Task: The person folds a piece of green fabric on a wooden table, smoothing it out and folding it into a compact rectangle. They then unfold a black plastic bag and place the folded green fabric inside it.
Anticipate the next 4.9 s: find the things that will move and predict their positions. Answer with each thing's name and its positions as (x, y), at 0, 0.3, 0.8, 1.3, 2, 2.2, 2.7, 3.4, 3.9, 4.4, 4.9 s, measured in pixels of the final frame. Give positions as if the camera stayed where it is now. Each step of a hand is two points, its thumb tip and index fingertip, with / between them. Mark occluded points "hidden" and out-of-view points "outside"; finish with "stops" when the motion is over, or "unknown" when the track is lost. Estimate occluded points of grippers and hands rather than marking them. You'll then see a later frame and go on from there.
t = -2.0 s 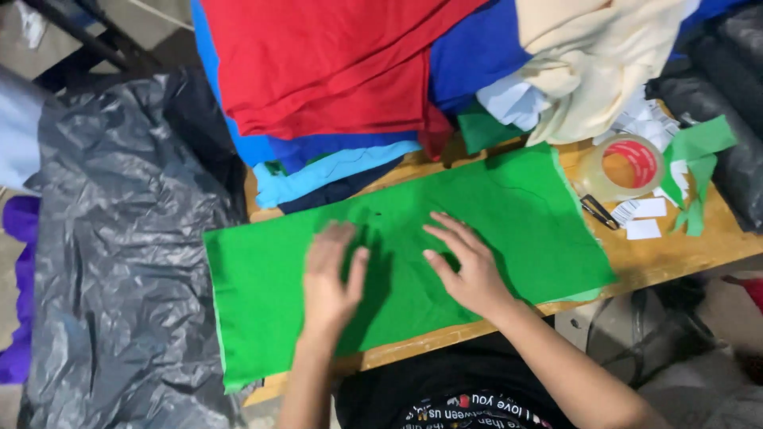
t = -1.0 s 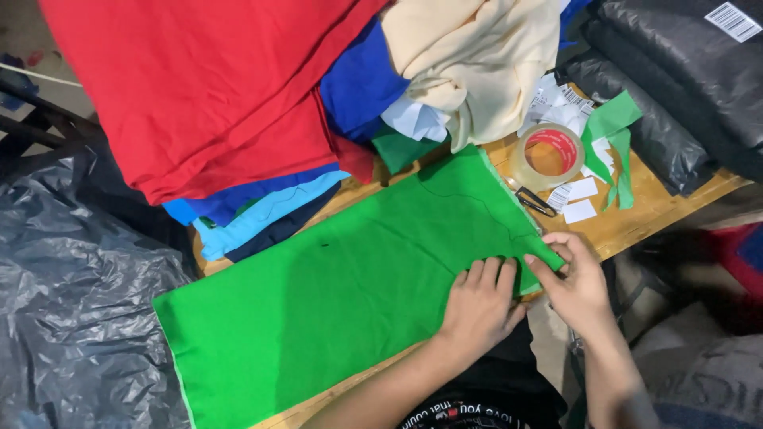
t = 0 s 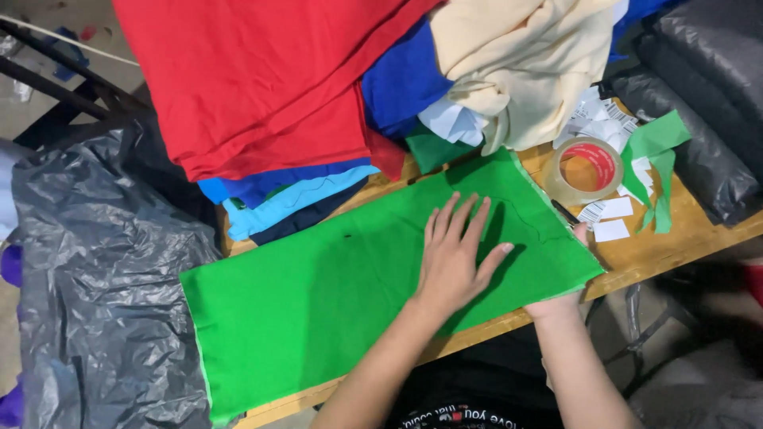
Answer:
green fabric piece: (387, 282) (395, 281) (438, 273) (364, 280) (351, 292) (354, 289) (344, 291) (352, 280) (345, 280) stops
left hand: (507, 245)/(487, 203) (542, 274)/(510, 214) (460, 265)/(420, 229) (305, 271)/(356, 242) (285, 287)/(280, 301) (289, 277)/(272, 265) (274, 268)/(264, 235) (311, 346)/(270, 321) (282, 338)/(262, 317) (272, 322)/(256, 303) (259, 320)/(249, 302)
right hand: (577, 255)/(560, 238) (576, 257)/(550, 232) (604, 274)/(591, 247) (373, 328)/(370, 254) (400, 360)/(383, 300) (409, 373)/(390, 317) (408, 365)/(389, 324) (452, 318)/(431, 287) (450, 324)/(424, 303) (438, 318)/(428, 302) (434, 309)/(422, 299)

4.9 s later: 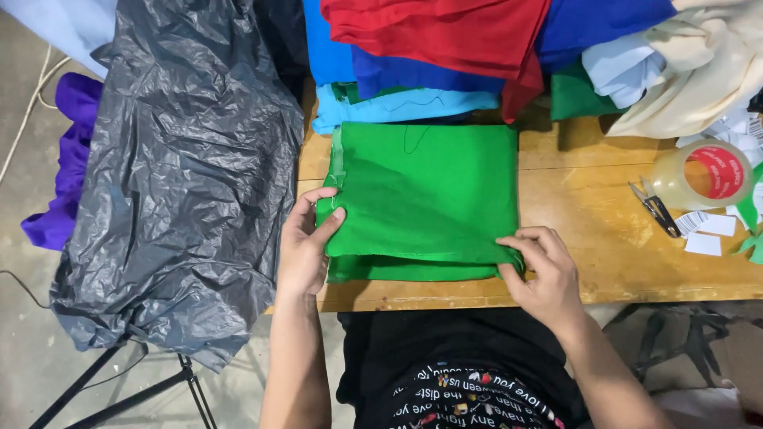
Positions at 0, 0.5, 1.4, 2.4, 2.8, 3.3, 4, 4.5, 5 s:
green fabric piece: (423, 203) (429, 205) (431, 208) (435, 213) (437, 210) (434, 214) stops
left hand: (335, 211)/(326, 191) (347, 241)/(340, 213) (355, 257)/(345, 261) (444, 230)/(430, 189) (442, 235)/(394, 173) (486, 163)/(480, 146) (515, 136)/(513, 131) (522, 138)/(525, 124) (504, 132)/(503, 109)
right hand: (504, 259)/(499, 244) (512, 265)/(504, 252) (460, 253)/(459, 206) (448, 224)/(443, 184) (460, 173)/(487, 123) (525, 135)/(523, 124) (526, 141)/(519, 118) (526, 142)/(522, 126) (521, 144)/(515, 126)

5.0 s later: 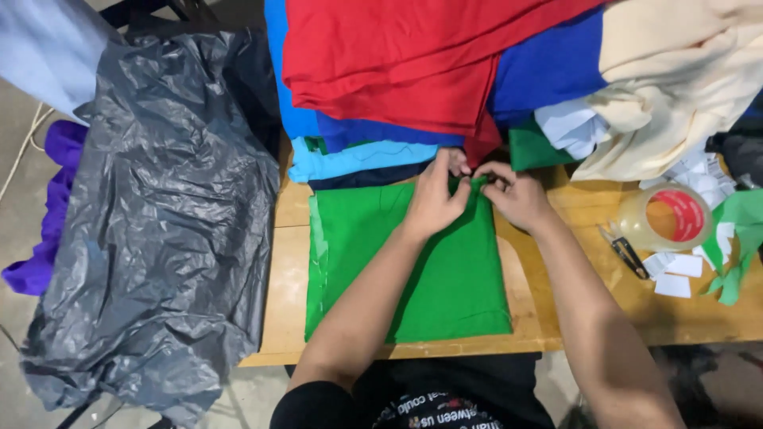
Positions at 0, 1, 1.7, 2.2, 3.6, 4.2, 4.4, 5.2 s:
green fabric piece: (408, 262) (416, 256) (416, 263) (436, 268) (463, 258) (440, 248) (438, 252) (447, 249)
left hand: (466, 181)/(463, 160) (387, 279)/(364, 241) (387, 306)/(354, 261) (468, 301)/(447, 240) (422, 214)/(462, 210) (410, 216)/(415, 199) (404, 210)/(402, 189) (429, 302)/(395, 267)
right hand: (487, 188)/(481, 171) (486, 176)/(493, 171) (491, 295)/(521, 305) (516, 264)/(508, 245) (453, 298)/(429, 249) (420, 327)/(425, 265) (469, 320)/(456, 282) (522, 257)/(527, 234)

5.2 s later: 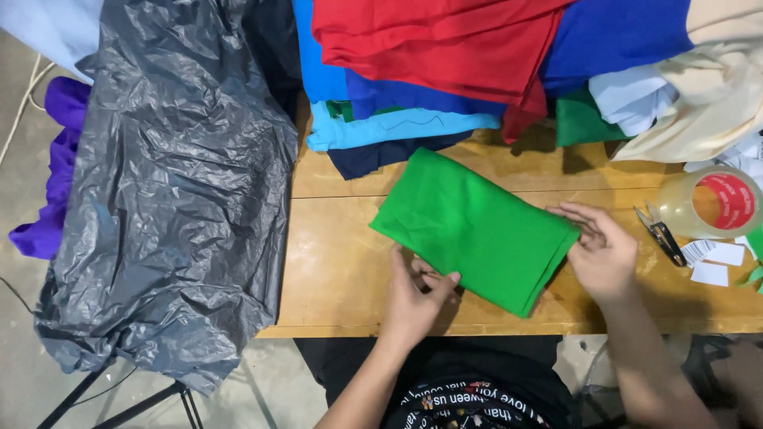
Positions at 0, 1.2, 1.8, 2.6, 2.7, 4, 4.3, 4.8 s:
left hand: (453, 282)/(417, 245) (423, 165)/(420, 159) (409, 201)/(404, 190) (425, 221)/(410, 179) (452, 224)/(447, 181) (415, 188)/(397, 196) (406, 191)/(399, 195) (409, 202)/(404, 188)
right hand: (554, 240)/(562, 217) (563, 205)/(568, 187) (491, 206)/(508, 166) (476, 217)/(494, 169) (463, 224)/(467, 181) (501, 243)/(519, 196) stops

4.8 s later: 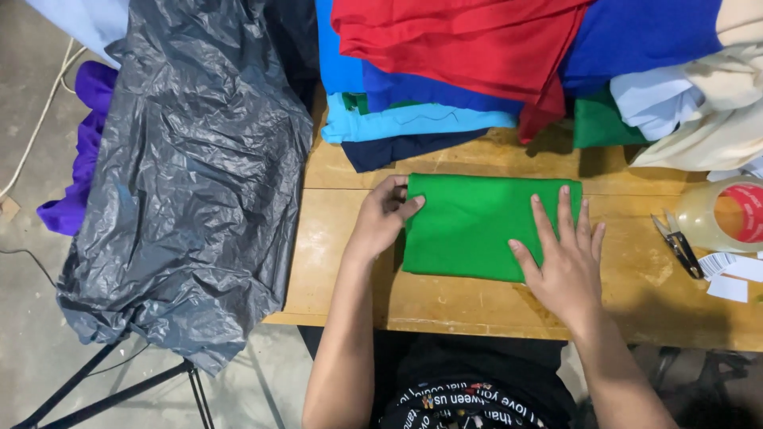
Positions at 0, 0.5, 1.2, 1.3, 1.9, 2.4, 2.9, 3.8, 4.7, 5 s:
green fabric piece: (491, 228) (482, 229) (483, 224) (485, 223) (515, 224) (508, 230) (490, 233) (481, 242) (475, 242) (432, 252)
left hand: (422, 199)/(417, 184) (423, 232)/(401, 184) (416, 248)/(399, 228) (413, 234)/(399, 221) (424, 191)/(411, 202) (426, 200)/(422, 192) (412, 189)/(418, 195) (438, 232)/(394, 196) (424, 226)/(412, 221) (402, 234)/(391, 211)
right hand: (512, 242)/(533, 196) (513, 242)/(533, 196) (419, 227)/(416, 184) (421, 223)/(418, 182) (457, 199)/(459, 178) (460, 197)/(463, 180) (444, 209)/(446, 187) (484, 212)/(510, 174) (519, 254)/(533, 208) (550, 238)/(534, 218)

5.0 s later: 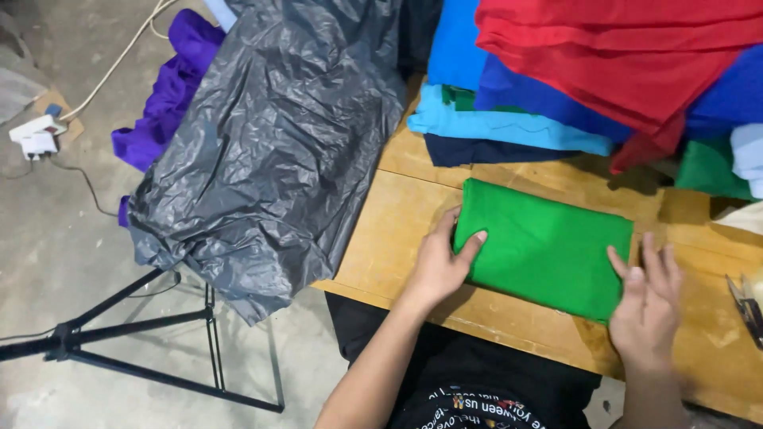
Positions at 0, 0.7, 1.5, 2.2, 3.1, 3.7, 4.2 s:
green fabric piece: (542, 248) (512, 270) (512, 270) (512, 270) (512, 270) (512, 270) hidden
crumpled black plastic bag: (277, 149) (282, 140) (381, 199) (386, 184) (335, 182) (346, 177) (387, 162)
left hand: (480, 232)/(468, 208) (318, 220)/(305, 196) (488, 336)/(482, 287) (388, 393)/(386, 305) (242, 129)/(175, 79) (307, 283)/(302, 261) (499, 344)/(501, 338)
right hand: (632, 269)/(613, 247) (472, 260)/(471, 213) (486, 248)/(482, 237) (373, 315)/(369, 296) (501, 291)/(546, 216) (438, 288)/(427, 249) (526, 261)/(531, 177)

